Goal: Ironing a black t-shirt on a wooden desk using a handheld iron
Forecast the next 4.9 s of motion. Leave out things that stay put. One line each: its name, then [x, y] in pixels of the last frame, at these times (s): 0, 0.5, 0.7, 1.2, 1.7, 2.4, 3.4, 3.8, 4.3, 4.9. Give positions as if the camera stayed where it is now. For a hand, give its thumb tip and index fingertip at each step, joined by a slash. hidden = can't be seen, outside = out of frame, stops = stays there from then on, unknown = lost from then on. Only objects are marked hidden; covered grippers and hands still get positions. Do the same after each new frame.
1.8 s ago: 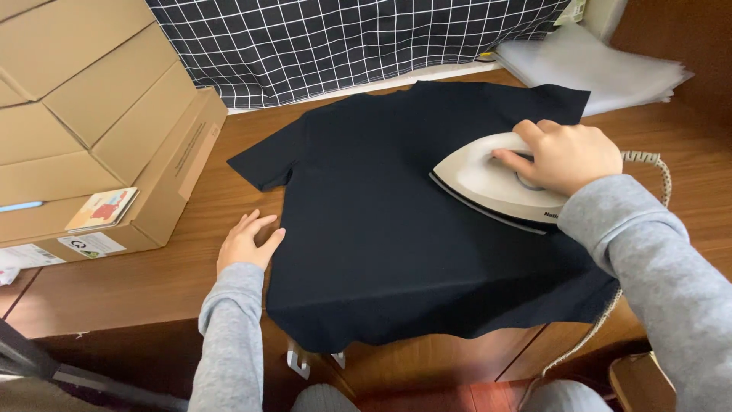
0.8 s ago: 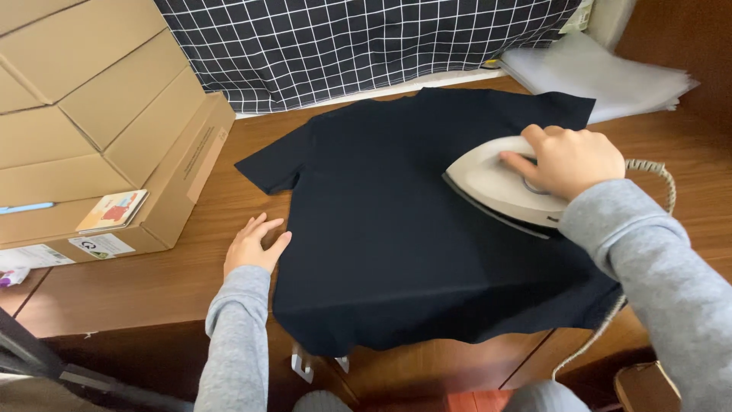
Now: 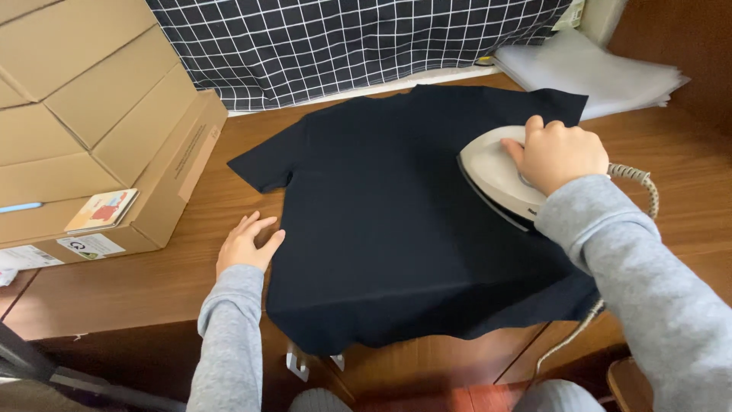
right hand: [505, 141]/[541, 139] [500, 144]/[536, 139] [496, 148]/[530, 141] [501, 145]/[536, 142] [503, 143]/[538, 139] [489, 160]/[521, 144] [494, 155]/[527, 142] [508, 144]/[545, 140] [506, 144]/[543, 141] [504, 146]/[538, 141]

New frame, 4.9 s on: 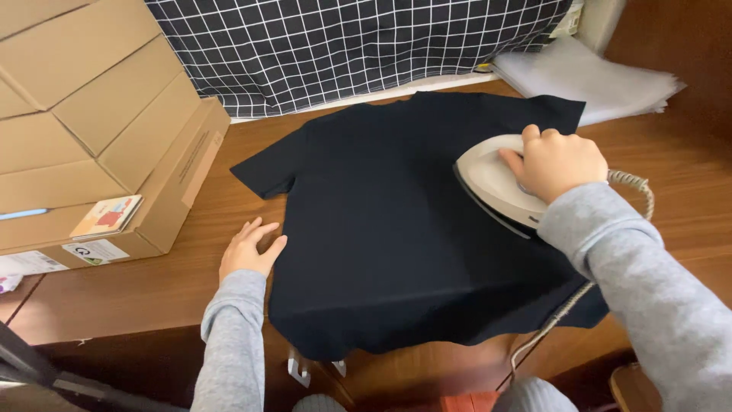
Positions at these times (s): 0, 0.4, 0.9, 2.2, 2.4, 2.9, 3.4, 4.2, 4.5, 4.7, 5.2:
right hand: [503, 152]/[537, 146] [502, 153]/[538, 147] [502, 151]/[538, 144] [494, 156]/[526, 147] [490, 161]/[521, 145] [488, 163]/[522, 148] [489, 163]/[520, 148] [496, 155]/[530, 144] [493, 162]/[525, 147] [495, 161]/[531, 149] [496, 158]/[532, 149]

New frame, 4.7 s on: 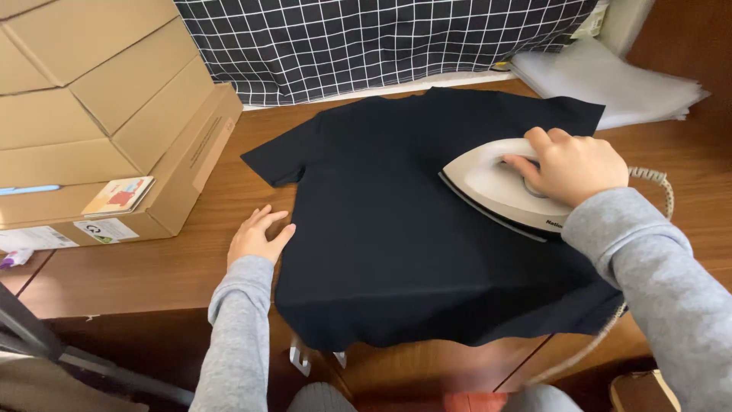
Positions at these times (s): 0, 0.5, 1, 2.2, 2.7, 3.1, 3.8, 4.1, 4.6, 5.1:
white corded clothes iron: [523, 189] [531, 188] [536, 183] [544, 189] [542, 188] [529, 198] [634, 217] [614, 212] [432, 241] [402, 278]
left hand: [293, 227]/[288, 215] [293, 227]/[289, 214] [290, 229]/[291, 215] [288, 223]/[288, 212] [292, 224]/[283, 212] [290, 221]/[286, 216] [300, 221]/[284, 202] [300, 216]/[301, 205] [283, 209]/[298, 200] [301, 214]/[293, 200]
right hand: [507, 159]/[543, 148] [508, 156]/[545, 149] [520, 146]/[557, 142] [521, 150]/[568, 150] [524, 150]/[567, 150] [509, 170]/[540, 156] [620, 185]/[676, 174] [598, 163]/[650, 187] [406, 209]/[447, 203] [376, 257]/[390, 231]

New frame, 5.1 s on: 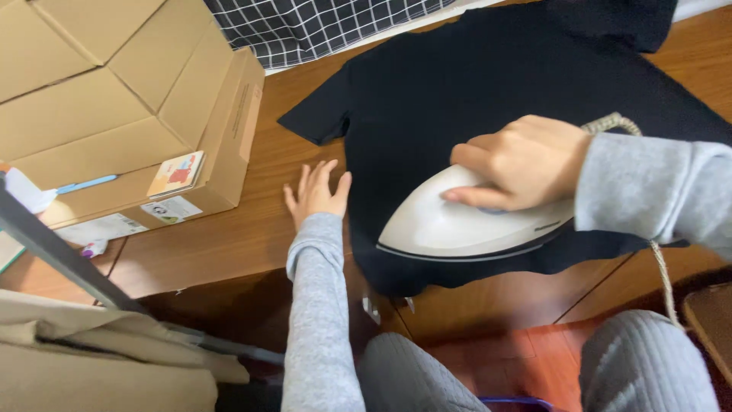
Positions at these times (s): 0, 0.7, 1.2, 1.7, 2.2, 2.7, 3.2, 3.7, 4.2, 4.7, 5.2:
white corded clothes iron: [480, 213] [659, 97] [635, 102] [621, 100] [421, 119] [399, 117] [520, 178] [688, 106] [605, 125] [442, 206] [572, 164]
left hand: [349, 171]/[336, 160] [340, 178]/[327, 173] [343, 181]/[333, 177] [356, 173]/[328, 162] [354, 168]/[328, 158] [353, 169]/[329, 158] [355, 174]/[329, 160] [360, 174]/[332, 163] [334, 165]/[334, 160] [344, 172]/[335, 160] [356, 172]/[335, 157]
right hand: [451, 196]/[459, 168] [647, 43]/[709, 39] [620, 63]/[677, 54] [605, 54]/[638, 75] [386, 91]/[394, 94] [366, 93]/[374, 98] [487, 158]/[522, 168] [675, 46]/[723, 75] [590, 72]/[603, 98] [412, 189]/[403, 185] [543, 142]/[569, 141]

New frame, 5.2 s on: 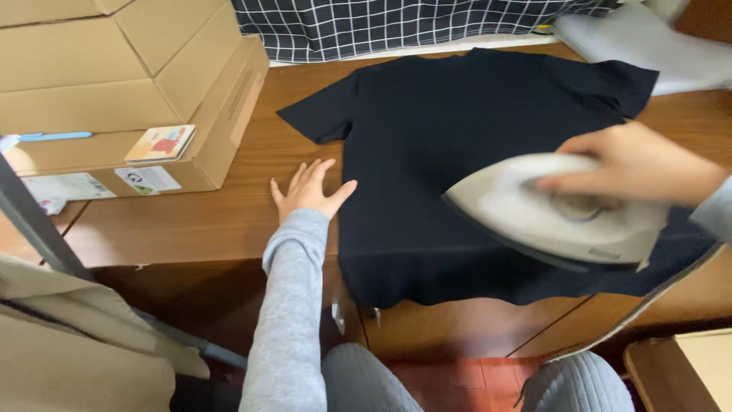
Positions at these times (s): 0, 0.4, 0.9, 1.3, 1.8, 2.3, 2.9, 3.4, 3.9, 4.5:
white corded clothes iron: [563, 211] [664, 162] [621, 169] [645, 181] [659, 193] [621, 161] [595, 159] [593, 160] [580, 165] [478, 157]
left hand: [354, 182]/[334, 164] [351, 187]/[336, 170] [344, 193]/[327, 176] [344, 193]/[329, 174] [343, 193]/[338, 168] [333, 186]/[327, 171] [319, 182]/[323, 176] [327, 187]/[322, 173] [341, 190]/[326, 171] [342, 174]/[336, 171]
right hand: [541, 186]/[562, 189] [642, 119]/[676, 140] [601, 139]/[634, 135] [662, 166]/[634, 144] [684, 175]/[662, 158] [606, 118]/[662, 122] [594, 113]/[635, 116] [579, 121]/[627, 122] [569, 128]/[596, 114] [460, 125]/[461, 104]

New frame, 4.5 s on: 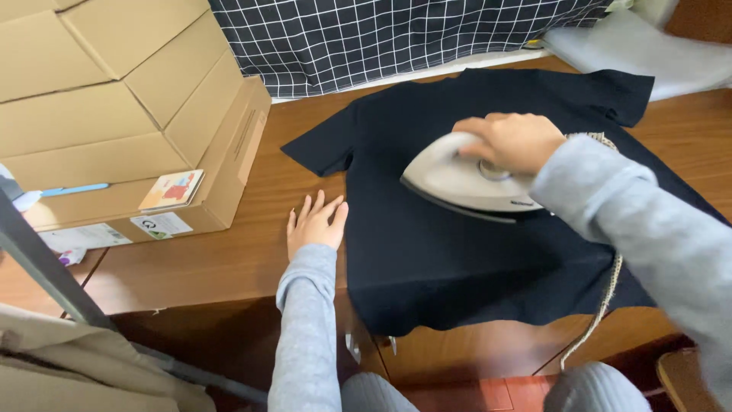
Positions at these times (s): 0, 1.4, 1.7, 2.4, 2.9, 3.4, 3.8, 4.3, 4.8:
white corded clothes iron: [480, 176] [617, 179] [612, 173] [607, 179] [602, 172] [599, 172] [597, 173] [589, 184] [588, 190]
left hand: [348, 202]/[342, 198] [344, 218]/[332, 201] stops
right hand: [459, 147]/[458, 126] [603, 144]/[639, 134] [594, 143]/[625, 125] [587, 150]/[613, 126] [580, 146]/[620, 127] [577, 143]/[620, 129] [580, 143]/[620, 128] [574, 153]/[603, 132] [572, 164]/[595, 142]

